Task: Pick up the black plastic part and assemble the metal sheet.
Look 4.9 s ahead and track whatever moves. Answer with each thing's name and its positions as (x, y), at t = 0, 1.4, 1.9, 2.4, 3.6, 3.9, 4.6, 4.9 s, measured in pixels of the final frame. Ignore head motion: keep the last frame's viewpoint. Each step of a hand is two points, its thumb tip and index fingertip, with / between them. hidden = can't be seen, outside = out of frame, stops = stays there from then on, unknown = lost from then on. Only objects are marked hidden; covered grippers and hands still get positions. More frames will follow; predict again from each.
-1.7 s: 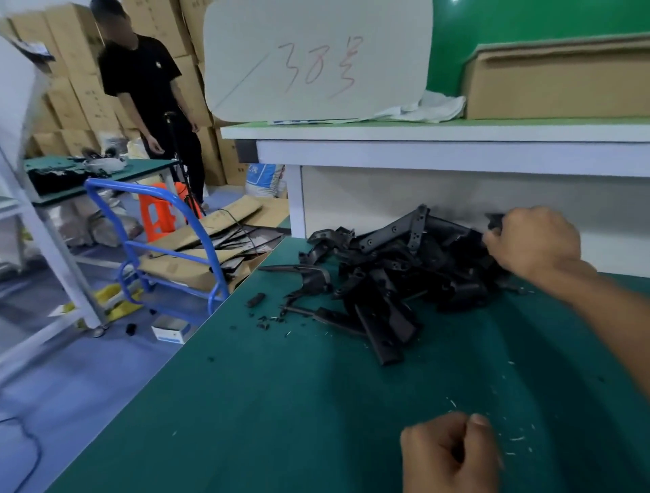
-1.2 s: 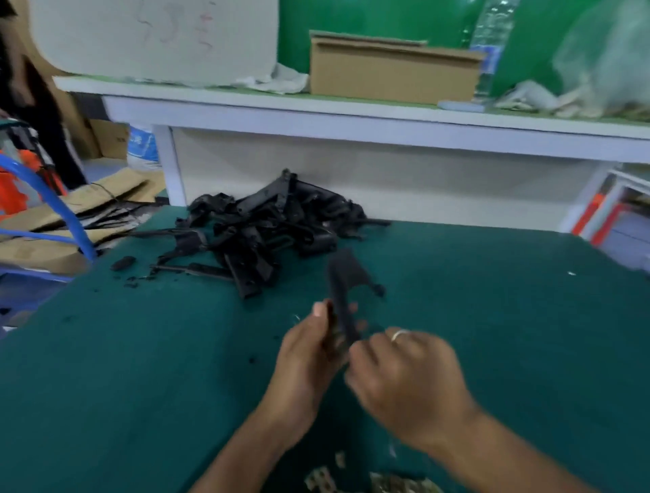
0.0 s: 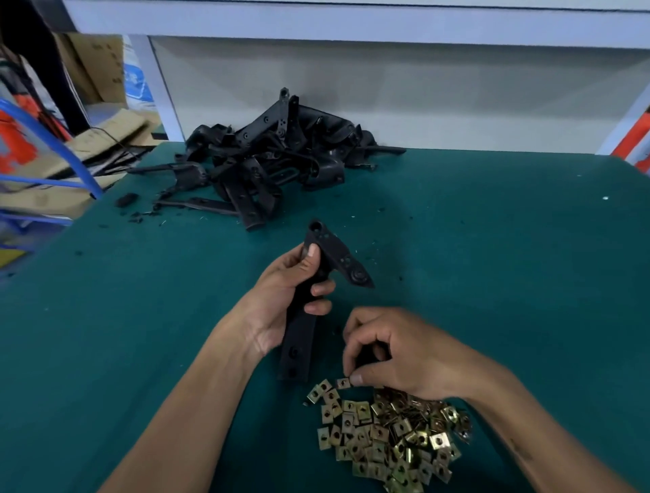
black plastic bracket: (310, 285) (343, 300) (350, 302) (347, 301) (345, 300) (345, 300) (320, 284) (328, 284)
brass metal clip: (343, 383) (407, 278) (402, 285) (400, 283) (400, 287) (399, 290) (350, 257) (361, 260)
left hand: (324, 248)/(323, 258) (366, 278)/(359, 280) (376, 287)/(365, 282) (382, 290)/(363, 283) (378, 286)/(365, 279) (378, 287)/(366, 280) (320, 240)/(334, 266) (331, 241)/(345, 263)
right hand: (344, 381)/(344, 373) (407, 282)/(399, 271) (403, 290)/(398, 266) (404, 292)/(404, 284) (398, 284)/(417, 303) (406, 284)/(420, 307) (367, 347)/(360, 340) (336, 377)/(324, 376)

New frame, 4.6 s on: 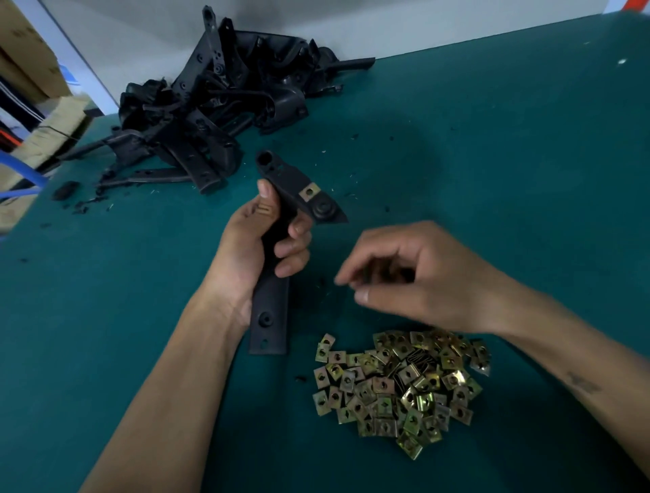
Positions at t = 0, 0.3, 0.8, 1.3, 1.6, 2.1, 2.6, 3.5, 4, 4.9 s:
black plastic bracket: (280, 232) (291, 230) (291, 232) (307, 250) (321, 268) (321, 267) (320, 267) (327, 267) (327, 266) (334, 262)
brass metal clip: (310, 191) (325, 191) (328, 194) (357, 229) (375, 263) (374, 257) (375, 259) (382, 261) (381, 259) (392, 260)
brass metal clip: (328, 341) (328, 341) (357, 306) (388, 221) (377, 199) (374, 211) (370, 209) (378, 211) stops
left hand: (274, 179)/(295, 207) (285, 178)/(309, 201) (288, 179)/(310, 203) (318, 197)/(336, 226) (341, 223)/(354, 249) (341, 224)/(356, 244) (345, 228)/(356, 247) (355, 225)/(361, 245) (352, 228)/(359, 247) (358, 228)/(358, 244)
right hand: (355, 293)/(345, 288) (326, 334)/(312, 336) (360, 304)/(355, 303) (395, 226)/(387, 216) (381, 212)/(385, 192) (377, 214)/(381, 205) (383, 213)/(380, 208) (376, 212)/(392, 216) (380, 210)/(388, 218) (384, 217)/(391, 242)

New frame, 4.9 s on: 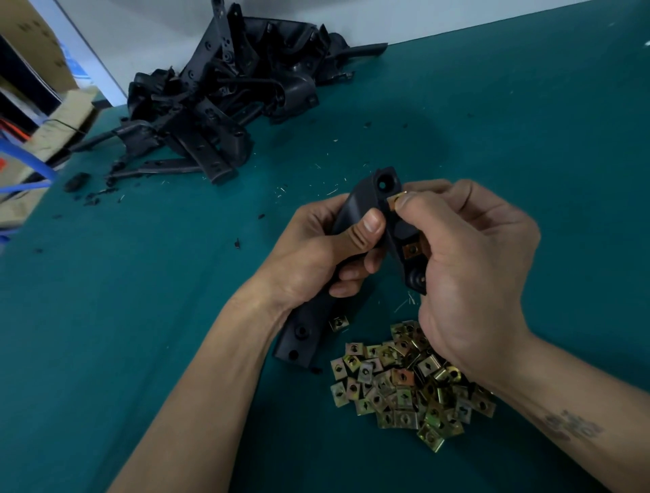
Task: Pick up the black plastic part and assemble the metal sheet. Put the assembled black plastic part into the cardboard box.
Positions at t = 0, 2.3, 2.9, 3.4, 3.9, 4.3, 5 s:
black plastic bracket: (230, 135) (230, 135) (230, 135) (235, 124) (300, 101) (356, 189) (282, 211)

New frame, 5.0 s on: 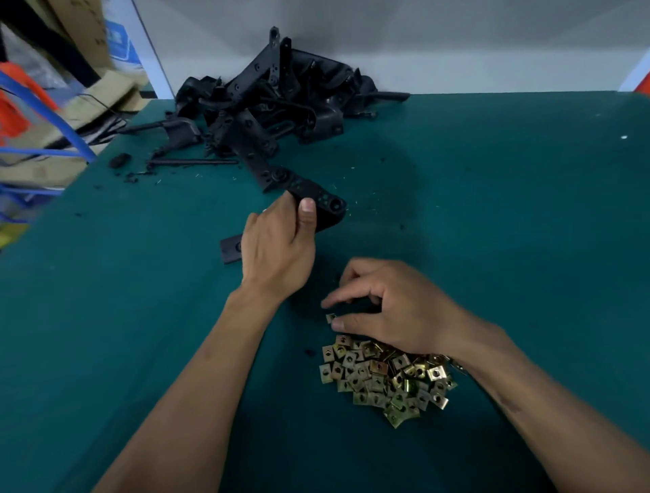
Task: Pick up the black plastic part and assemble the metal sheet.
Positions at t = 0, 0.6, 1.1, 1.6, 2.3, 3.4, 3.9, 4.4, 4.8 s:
black plastic bracket: (300, 219) (336, 226) (346, 231) (345, 230) (347, 230) (337, 229) (340, 229) (338, 227) (343, 232)
brass metal clip: (331, 318) (399, 223) (389, 218) (387, 217) (384, 220) (369, 227) (369, 229) (366, 225) (370, 231)
brass metal clip: hidden hidden hidden hidden hidden hidden (380, 341) (379, 310) (404, 285)
left hand: (309, 194)/(298, 226) (346, 212)/(331, 235) (370, 228)/(348, 235) (370, 226)/(347, 233) (370, 225)/(345, 234) (354, 222)/(334, 234) (342, 212)/(329, 239) (337, 210)/(328, 240) (342, 212)/(330, 242)
right hand: (328, 320)/(318, 301) (399, 237)/(393, 219) (396, 224)/(396, 218) (392, 221)/(399, 216) (390, 222)/(397, 217) (396, 289)/(396, 287) (379, 351)/(368, 335) (383, 311)/(381, 302) (410, 284)/(400, 276)

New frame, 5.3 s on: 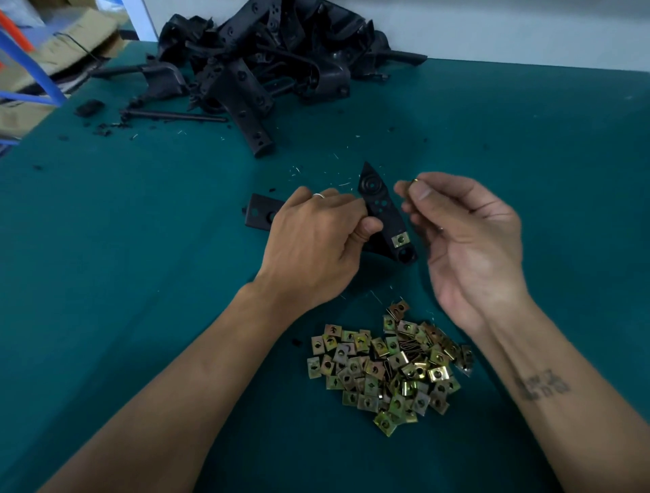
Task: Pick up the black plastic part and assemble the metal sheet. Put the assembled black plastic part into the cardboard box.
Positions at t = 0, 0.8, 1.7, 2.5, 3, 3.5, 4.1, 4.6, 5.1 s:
black plastic bracket: (367, 226) (374, 228) (370, 226) outside outside hidden hidden hidden hidden
black plastic bracket: (241, 110) (241, 110) (241, 110) (241, 110) (241, 110) (241, 110) (241, 110) (240, 106) (296, 110)
brass metal clip: (400, 240) (407, 237) (402, 235) outside outside hidden hidden hidden hidden
brass metal clip: (414, 183) (400, 189) (383, 202) outside outside hidden hidden hidden hidden
left hand: (379, 202)/(352, 228) (378, 203)/(358, 230) (367, 204)/(357, 227) outside outside outside (338, 180)/(359, 184) (252, 153)/(265, 142) (265, 145)/(276, 140)
right hand: (416, 199)/(419, 186) (401, 203)/(409, 197) (402, 200)/(400, 216) outside outside outside (472, 244)/(466, 256) (238, 142)/(257, 136) (313, 140)/(322, 145)

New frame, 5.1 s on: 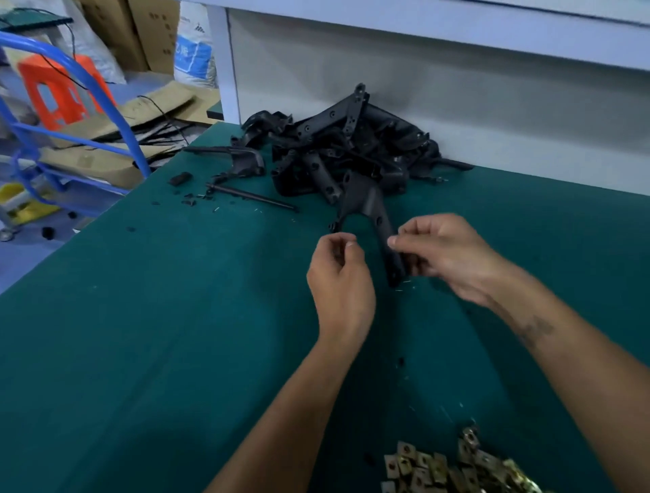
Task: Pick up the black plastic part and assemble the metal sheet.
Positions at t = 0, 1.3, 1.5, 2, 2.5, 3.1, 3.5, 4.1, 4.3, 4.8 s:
black plastic bracket: (368, 208) (421, 315) (426, 314) (423, 310) (429, 310) (427, 313) (421, 308) (412, 300) (412, 300) (416, 309)
brass metal clip: hidden (484, 427) (533, 351) (486, 325) (487, 317) (482, 325) (466, 324) (460, 305) (459, 303) (466, 312)
brass metal clip: hidden hidden hidden hidden hidden hidden hidden (485, 448) (489, 447) (502, 403)
left hand: (346, 243)/(356, 239) (462, 314)/(422, 331) (463, 319)/(427, 326) (455, 312)/(420, 326) (471, 317)/(432, 321) (465, 322)/(427, 328) (452, 315)/(423, 321) (434, 284)/(413, 322) (434, 282)/(410, 320) (441, 289)/(416, 325)
right hand: (388, 242)/(397, 249) (482, 426)/(491, 431) (530, 359)/(513, 334) (494, 334)/(497, 318) (487, 321)/(498, 316) (479, 325)/(496, 326) (506, 322)/(479, 326) (485, 451)/(479, 441) (483, 453)/(489, 444) (513, 411)/(492, 391)

